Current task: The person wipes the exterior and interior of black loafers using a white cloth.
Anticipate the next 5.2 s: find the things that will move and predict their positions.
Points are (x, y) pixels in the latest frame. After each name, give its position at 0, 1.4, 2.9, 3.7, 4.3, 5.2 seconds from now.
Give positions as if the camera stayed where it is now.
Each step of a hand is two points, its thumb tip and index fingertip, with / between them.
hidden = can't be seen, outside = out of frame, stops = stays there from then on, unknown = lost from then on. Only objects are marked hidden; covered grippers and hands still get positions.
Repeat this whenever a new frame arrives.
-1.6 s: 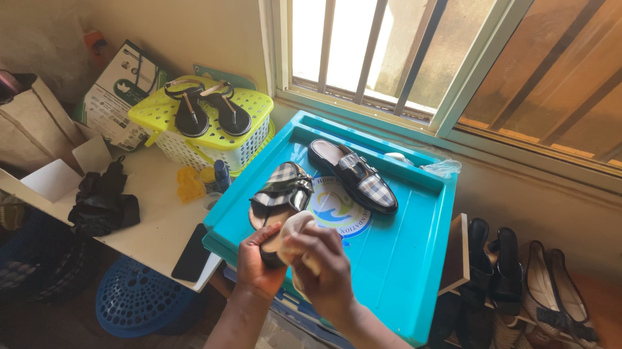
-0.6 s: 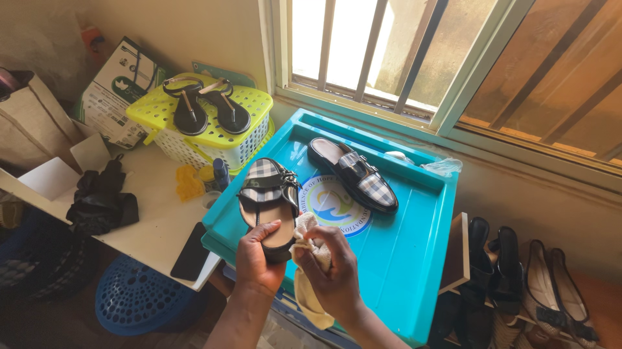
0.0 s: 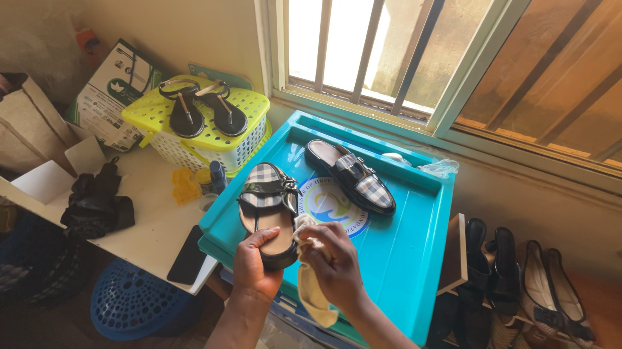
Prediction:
black plaid backless loafer: (269, 210) (294, 195) (297, 194) (294, 199) (296, 202) (301, 208)
white cloth: (312, 271) (294, 246) (289, 240) (288, 239) (310, 296) (332, 305)
left hand: (272, 229)/(274, 220) (249, 205)/(288, 199) (239, 207)/(290, 200) (239, 210)/(286, 205) (259, 216)/(295, 215) (291, 228)/(295, 217)
right hand: (307, 251)/(301, 235) (282, 260)/(281, 247) (285, 262)/(282, 253) (286, 260)/(280, 238) (299, 261)/(281, 221) (310, 249)/(314, 239)

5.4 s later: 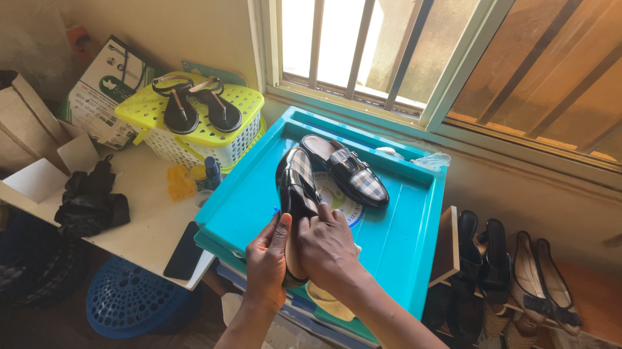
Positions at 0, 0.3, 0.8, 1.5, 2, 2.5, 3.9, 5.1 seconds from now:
black plaid backless loafer: (297, 202) (287, 201) (280, 205) (305, 211) (308, 221) (308, 224) (310, 228) (322, 235)
white cloth: (328, 301) (322, 304) (325, 288) (327, 237) (331, 240) (335, 237) (343, 211) (357, 209)
left hand: (283, 218)/(292, 210) (271, 215)/(283, 209) (263, 215)/(274, 208) (293, 228)/(303, 222) (308, 240)/(309, 222) (305, 241)/(304, 223) (281, 244)/(300, 249) (294, 251)/(312, 258)
right hand: (305, 250)/(310, 235) (302, 248)/(299, 231) (302, 252)/(294, 238) (317, 184)/(320, 177) (307, 194)/(306, 186) (307, 203)/(304, 195) (323, 168)/(326, 160) (336, 177)/(328, 165)

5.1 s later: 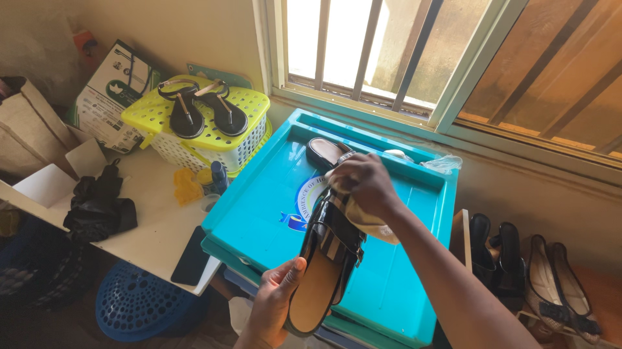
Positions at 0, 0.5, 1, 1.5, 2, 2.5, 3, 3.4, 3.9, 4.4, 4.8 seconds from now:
black plaid backless loafer: (328, 244) (331, 245) (325, 243) (314, 231) (293, 207) (290, 184) (283, 196) (272, 201) (267, 206) (272, 207) (279, 208)
white cloth: (364, 216) (365, 215) (359, 221) (349, 214) (331, 232) (319, 258) (308, 279) (302, 287) (283, 249) (286, 252) (304, 284)
left hand: (300, 261)/(319, 268) (308, 266)/(321, 253) (298, 256)/(315, 258) (281, 246)/(305, 250) (261, 215)/(291, 217) (261, 188)/(281, 184) (251, 203)/(274, 197) (238, 211)/(261, 199) (235, 214)/(261, 202) (241, 214)/(269, 203) (246, 216)/(270, 202)
right hand: (343, 184)/(334, 172) (343, 179)/(335, 174) (328, 192)/(318, 186) (340, 173)/(338, 170) (328, 188)/(323, 187) (313, 207)/(307, 208) (309, 224)/(304, 221) (299, 239)/(300, 232) (286, 266)/(278, 251) (294, 261)/(295, 250) (306, 246)/(308, 238)

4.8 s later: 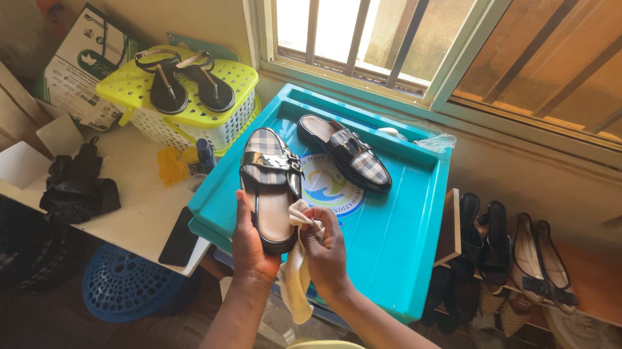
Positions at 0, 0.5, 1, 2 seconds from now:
black plaid backless loafer: (270, 186) (267, 185) (283, 175) (294, 173)
white cloth: (296, 262) (296, 260) (278, 210) (316, 287)
left hand: (236, 194)/(261, 181) (233, 196)/(257, 186) (243, 191)/(279, 197) (271, 205)/(294, 208)
right hand: (299, 224)/(300, 217) (294, 233)/(295, 220) (281, 230)/(270, 213) (289, 219)/(283, 190)

